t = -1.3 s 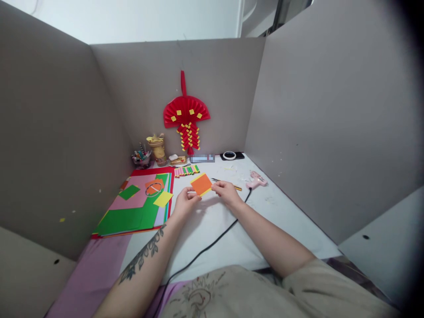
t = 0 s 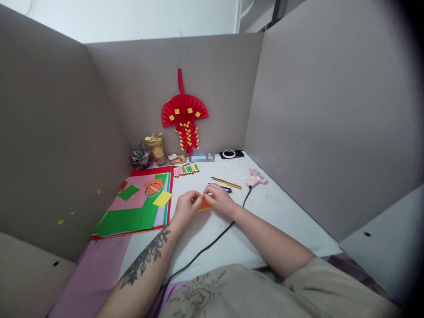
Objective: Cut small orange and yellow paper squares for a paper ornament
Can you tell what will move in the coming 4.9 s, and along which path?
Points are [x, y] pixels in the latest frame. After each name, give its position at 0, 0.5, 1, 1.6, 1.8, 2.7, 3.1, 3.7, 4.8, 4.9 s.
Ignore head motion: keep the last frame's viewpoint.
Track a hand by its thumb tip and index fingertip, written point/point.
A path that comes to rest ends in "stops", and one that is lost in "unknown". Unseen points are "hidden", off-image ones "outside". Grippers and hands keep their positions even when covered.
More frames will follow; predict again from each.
orange paper square with yellow edges: [205, 204] [202, 196] [200, 194] [202, 189] [200, 185] [201, 186] [204, 186] [200, 197] [200, 197] [198, 190]
thin roll of tape: [153, 188] [153, 188] [153, 188] [153, 188] [153, 188] [153, 188] [151, 187] [149, 179] [150, 183] [150, 183]
left hand: [201, 197]/[202, 200] [193, 191]/[194, 194] [189, 190]/[191, 192] [199, 197]/[199, 196] [199, 196]/[201, 197] [197, 198]/[198, 201] [157, 192]/[159, 190] [148, 185]/[149, 186] unknown
right hand: [206, 195]/[204, 198] [212, 187]/[211, 189] [206, 195]/[207, 197] [208, 191]/[213, 194] [205, 193]/[206, 193] [207, 190]/[211, 188] [211, 191]/[213, 183] [208, 199]/[202, 197] [206, 198]/[201, 194] [205, 202]/[199, 192]

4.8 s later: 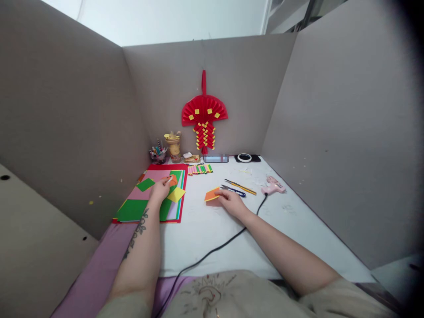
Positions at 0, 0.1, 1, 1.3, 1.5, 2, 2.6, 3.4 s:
thin roll of tape: [167, 177] [167, 177] [211, 184] [175, 185] stops
right hand: [220, 198]/[214, 194] [218, 202]/[212, 191] [216, 192]/[218, 196] [220, 192]/[219, 186] [218, 193]/[216, 182] [218, 191]/[223, 178] [217, 195]/[218, 198] [216, 197]/[217, 201]

